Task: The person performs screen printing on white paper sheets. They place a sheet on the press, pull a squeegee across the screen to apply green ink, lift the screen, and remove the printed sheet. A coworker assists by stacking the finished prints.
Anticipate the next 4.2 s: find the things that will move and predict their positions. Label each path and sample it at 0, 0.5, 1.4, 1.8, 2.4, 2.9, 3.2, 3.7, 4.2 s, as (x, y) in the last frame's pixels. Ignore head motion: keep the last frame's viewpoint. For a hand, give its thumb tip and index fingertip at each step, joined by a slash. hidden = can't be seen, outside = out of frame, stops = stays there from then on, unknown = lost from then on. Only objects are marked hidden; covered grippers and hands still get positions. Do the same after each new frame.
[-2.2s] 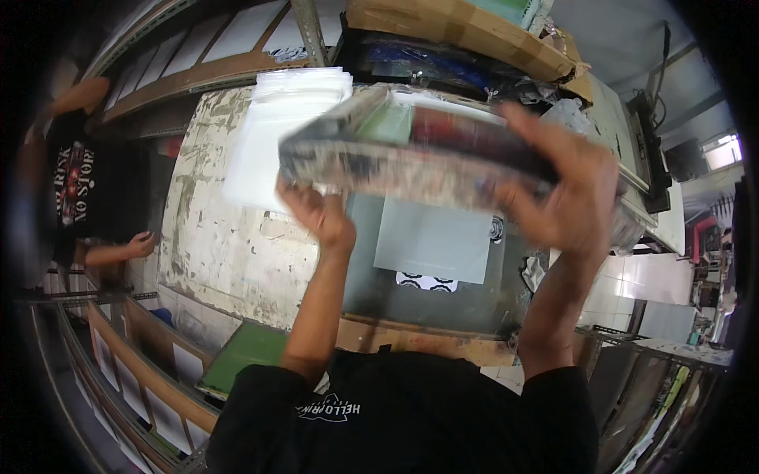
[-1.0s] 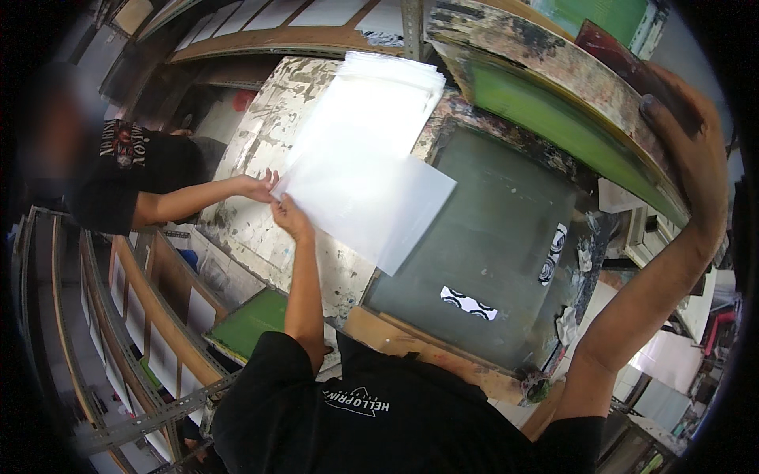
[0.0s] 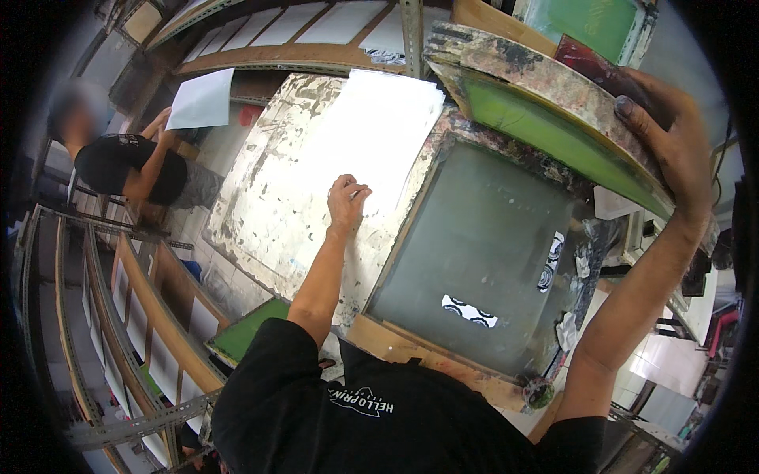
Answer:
wooden screen frame with green mesh: (557, 118) (562, 125) (558, 128) (564, 132) (580, 144) (569, 147) (540, 194) (501, 236) (493, 240)
dark red squeegee: (607, 76) (605, 78) (601, 74) (645, 97) (620, 128) (595, 156) (579, 172) (477, 299) (518, 208)
white sheet: (379, 142) (365, 143) (403, 218) (454, 213) (496, 238) (496, 240) (353, 238) stops
left hand: (367, 191)/(363, 185) (376, 189)/(365, 187) (445, 265)/(436, 257) (484, 272)/(493, 243) (508, 308)/(526, 284) (508, 312)/(526, 288) (471, 261)/(426, 179) (410, 311)/(395, 270) (402, 315)/(392, 278)
right hand: (622, 103)/(627, 74) (621, 106)/(626, 75) (617, 107)/(620, 78) (603, 103)/(612, 84) (605, 102)/(608, 87) (604, 104)/(605, 93) (596, 201)/(608, 157) (471, 309)/(470, 275) (517, 218)/(517, 185)

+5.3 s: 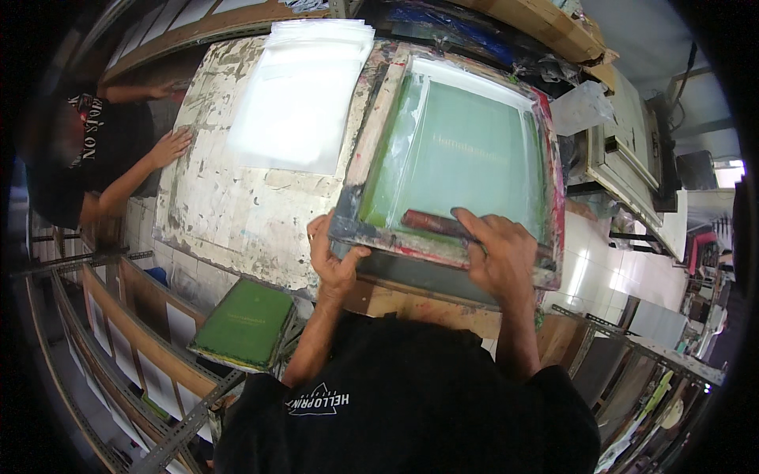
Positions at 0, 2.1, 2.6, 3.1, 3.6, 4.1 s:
wooden screen frame with green mesh: (465, 154) hidden hidden (521, 40) (518, 39) (523, 44)
white sheet: hidden hidden hidden (314, 97) (311, 92) (375, 165)
left hand: (373, 247)/(336, 211) (324, 138)/(318, 132) (348, 146)/(343, 139) (336, 151)/(330, 142) (288, 84)/(285, 84) (424, 209)/(421, 181)

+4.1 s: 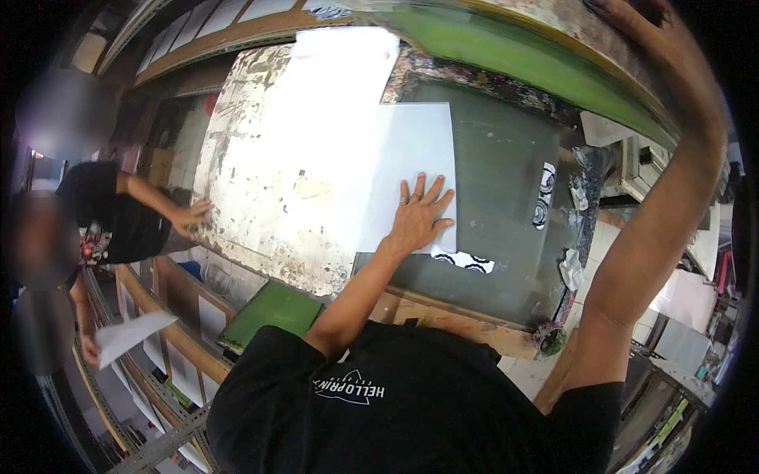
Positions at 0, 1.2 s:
white sheet: (403, 175) (487, 186)
left hand: (451, 221)/(449, 193) (508, 217)/(499, 163)
right hand: outside (583, 57)/(587, 29)

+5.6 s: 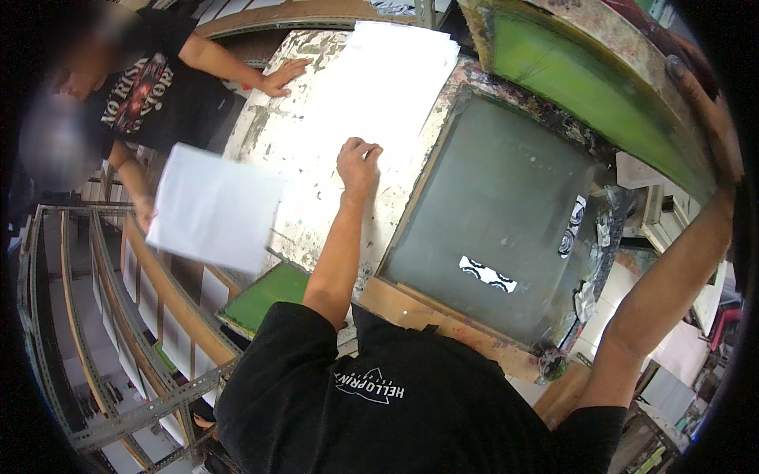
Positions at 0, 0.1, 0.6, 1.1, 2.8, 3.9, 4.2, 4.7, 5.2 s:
wooden screen frame with green mesh: (593, 89) (595, 92) (599, 89) (620, 102) (551, 189) (512, 201) (517, 196) (530, 194) (610, 110)
dark red squeegee: (658, 33) (657, 32) (647, 37) hidden (560, 223) (554, 122) (559, 121) (525, 250) (649, 90)
white sheet: (385, 95) (389, 91) (392, 96) (487, 174) (508, 273) stops
left hand: (382, 153)/(377, 146) (384, 148)/(380, 143) (380, 120)/(379, 118) (501, 235)/(512, 208) (462, 247)/(406, 151) (422, 278)/(406, 238) (422, 278)/(406, 238) (429, 269)/(404, 226) (493, 115)/(481, 95)
right hand: (653, 45)/(656, 35) (656, 54)/(658, 35) (666, 76)/(664, 48) (651, 68)/(665, 58) (579, 246)/(591, 205) (552, 137)/(555, 104) (555, 127)/(551, 103) (523, 263)/(522, 232) (654, 130)/(665, 89)

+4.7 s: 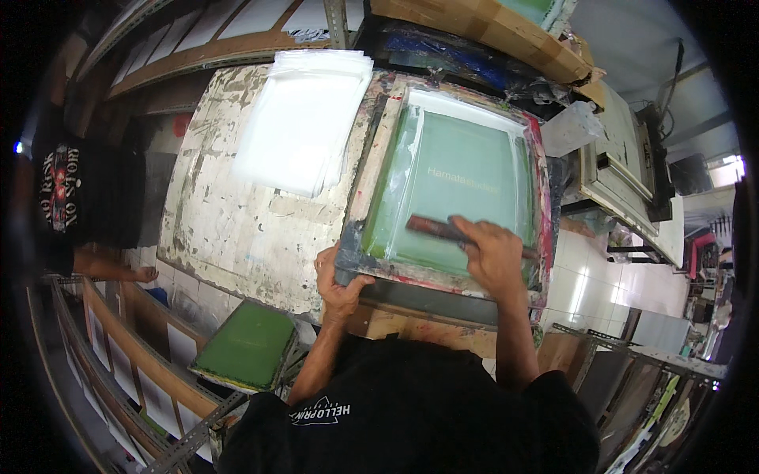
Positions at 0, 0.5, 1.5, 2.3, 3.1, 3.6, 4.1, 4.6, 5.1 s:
wooden screen frame with green mesh: (457, 184) (506, 83) (484, 64) (482, 64) (509, 65) (513, 71) (504, 80) (462, 177) (449, 187)
dark red squeegee: (463, 235) (541, 54) (536, 10) (538, 11) hidden hidden hidden (459, 233) (442, 232)
white sheet: (447, 254) (447, 254) (331, 191) (153, 272) (153, 272) hidden hidden hidden hidden
white sheet: hidden hidden hidden (305, 118) (448, 179) (453, 192) (453, 194) hidden hidden
left hand: (377, 277)/(343, 242) (408, 120)/(394, 104) (251, 188)/(254, 190) (304, 167)/(300, 164) (461, 243)/(473, 219) (464, 261)/(477, 238) (466, 252)/(478, 226) (374, 269)/(337, 213) (372, 284)/(351, 250)
right hand: (464, 248)/(455, 219) (551, 86)/(559, 49) (572, 45)/(574, 14) (558, 34)/(559, 9) (533, 34)/(550, 24) (536, 38)/(551, 30) (534, 48)/(552, 31) (475, 244)/(473, 209) (442, 248)/(439, 211)

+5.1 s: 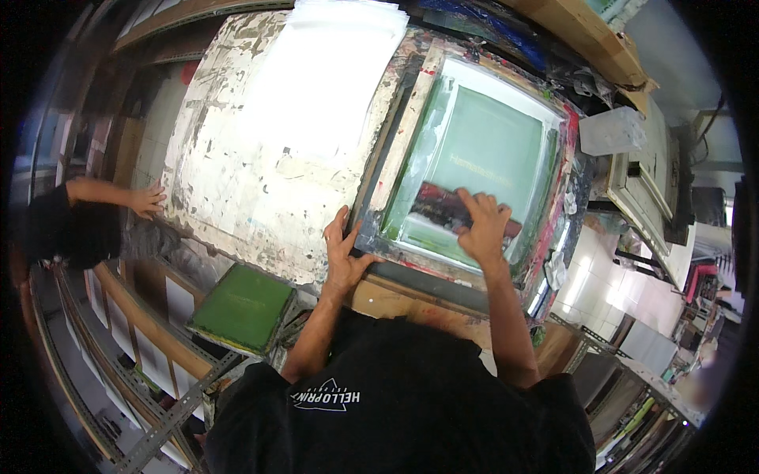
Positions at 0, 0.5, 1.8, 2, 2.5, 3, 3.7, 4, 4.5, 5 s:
wooden screen frame with green mesh: (477, 166) (469, 175) (546, 116) (576, 54) (582, 64) (547, 63) (549, 57) (564, 57) (596, 69) (592, 80)
dark red squeegee: (463, 213) (508, 92) (613, 106) (680, 74) (695, 85) (625, 17) (633, 24) (633, 26) (687, 81) hidden
white sheet: hidden hidden (518, 215) (486, 175) (496, 181) (329, 152) (54, 251) (54, 251) (54, 251) hidden
white sheet: hidden hidden hidden hidden hidden hidden (321, 76) (358, 119) (473, 158) (474, 173)
left hand: (380, 259)/(362, 221) (377, 266)/(362, 226) (415, 98)/(392, 74) (442, 107)/(429, 90) (432, 104)/(429, 103) (246, 163)/(244, 164) (325, 121)/(322, 120) (388, 167)/(385, 154) (483, 226)/(496, 204) (482, 245)/(497, 223)
right hand: (460, 230)/(463, 191) (509, 106)/(506, 72) (619, 155)/(643, 90) (637, 53)/(641, 35) (628, 45)/(640, 29) (646, 60)/(652, 28) (648, 64)/(652, 33) (651, 65)/(648, 31) (634, 49)/(649, 38) (632, 47)/(635, 39)

